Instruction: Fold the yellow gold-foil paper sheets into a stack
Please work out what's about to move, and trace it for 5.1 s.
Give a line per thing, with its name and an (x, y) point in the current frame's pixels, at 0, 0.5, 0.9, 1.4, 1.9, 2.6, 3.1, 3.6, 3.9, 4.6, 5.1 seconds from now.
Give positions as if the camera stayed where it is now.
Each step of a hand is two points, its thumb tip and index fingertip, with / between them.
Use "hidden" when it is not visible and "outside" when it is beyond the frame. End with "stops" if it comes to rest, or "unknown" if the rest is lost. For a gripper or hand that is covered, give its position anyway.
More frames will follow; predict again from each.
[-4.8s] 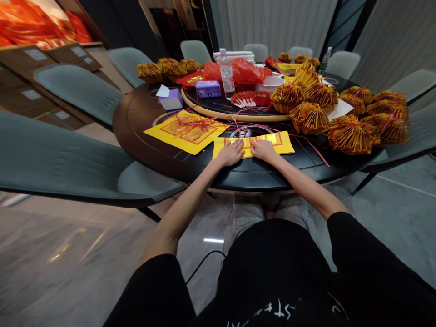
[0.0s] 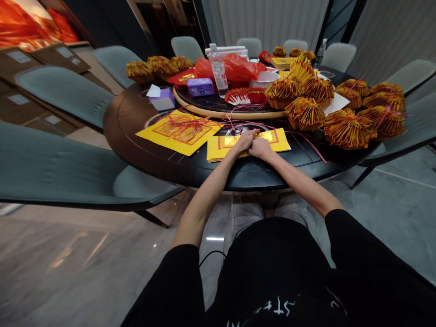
left hand: (255, 129)/(261, 132) (262, 137)/(265, 133) (265, 142)/(268, 139) (264, 143)/(268, 140) (265, 143)/(269, 140) (265, 143)/(269, 141) (265, 143)/(269, 141) (264, 143)/(268, 140) (263, 142)/(266, 138) (262, 142)/(267, 138) (263, 140)/(265, 134)
right hand: (249, 147)/(248, 142) (280, 130)/(277, 128) (281, 131)/(281, 127) (280, 130)/(280, 127) (281, 131)/(280, 126) (279, 134)/(275, 123) (278, 137)/(270, 133) (273, 143)/(266, 133) (277, 141)/(271, 126) (277, 144)/(265, 140) (277, 144)/(265, 140)

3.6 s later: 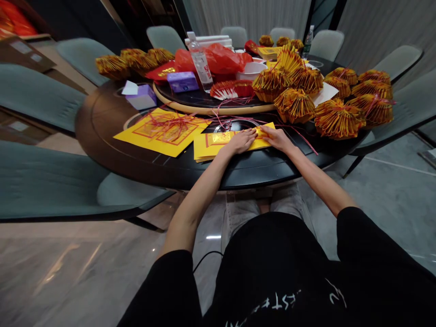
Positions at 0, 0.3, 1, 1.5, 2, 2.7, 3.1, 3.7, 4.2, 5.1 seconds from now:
right hand: (263, 138)/(256, 127) (268, 135)/(261, 121) (268, 138)/(255, 136) (268, 139)/(256, 136) (266, 139)/(255, 137) (266, 142)/(254, 142) (266, 145)/(252, 144) (265, 146)/(252, 148) stops

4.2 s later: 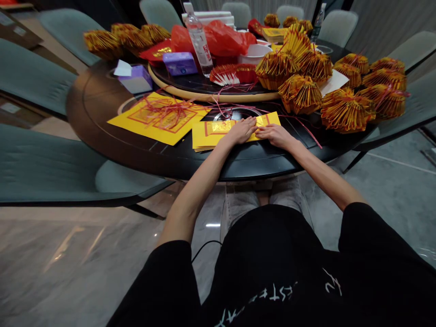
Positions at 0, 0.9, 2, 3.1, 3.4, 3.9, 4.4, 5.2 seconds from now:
left hand: (256, 127)/(258, 120) (255, 129)/(259, 122) (258, 129)/(259, 122) (260, 129)/(260, 121) (262, 131)/(260, 120) (263, 134)/(263, 122) (264, 134)/(266, 121) (265, 137)/(268, 126)
right hand: (266, 137)/(253, 140) (266, 138)/(253, 139) (273, 132)/(261, 122) (283, 138)/(268, 134) (282, 139)/(267, 134) (280, 140)/(266, 135) (276, 139)/(265, 132) (275, 138)/(265, 134)

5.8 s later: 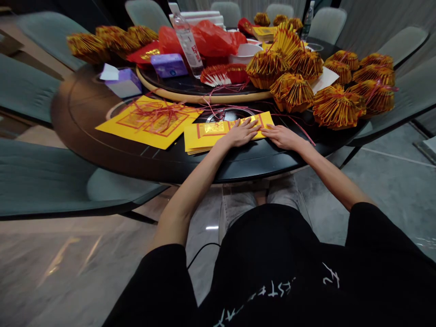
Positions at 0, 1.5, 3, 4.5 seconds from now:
left hand: (256, 133)/(261, 126) (256, 134)/(252, 125) stops
right hand: (269, 139)/(259, 134) (270, 138)/(258, 134) (271, 139)/(262, 132) (267, 140)/(273, 133)

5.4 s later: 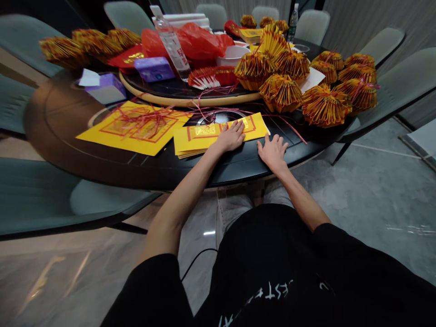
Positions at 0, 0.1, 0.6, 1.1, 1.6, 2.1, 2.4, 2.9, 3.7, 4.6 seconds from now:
right hand: (259, 141)/(267, 135) (259, 141)/(268, 135) (259, 140)/(268, 134) (242, 138)/(248, 126) (235, 139)/(245, 129) (249, 139)/(255, 130) (254, 140)/(259, 131) (247, 136)/(253, 127) (255, 138)/(255, 130) (253, 137)/(254, 129)

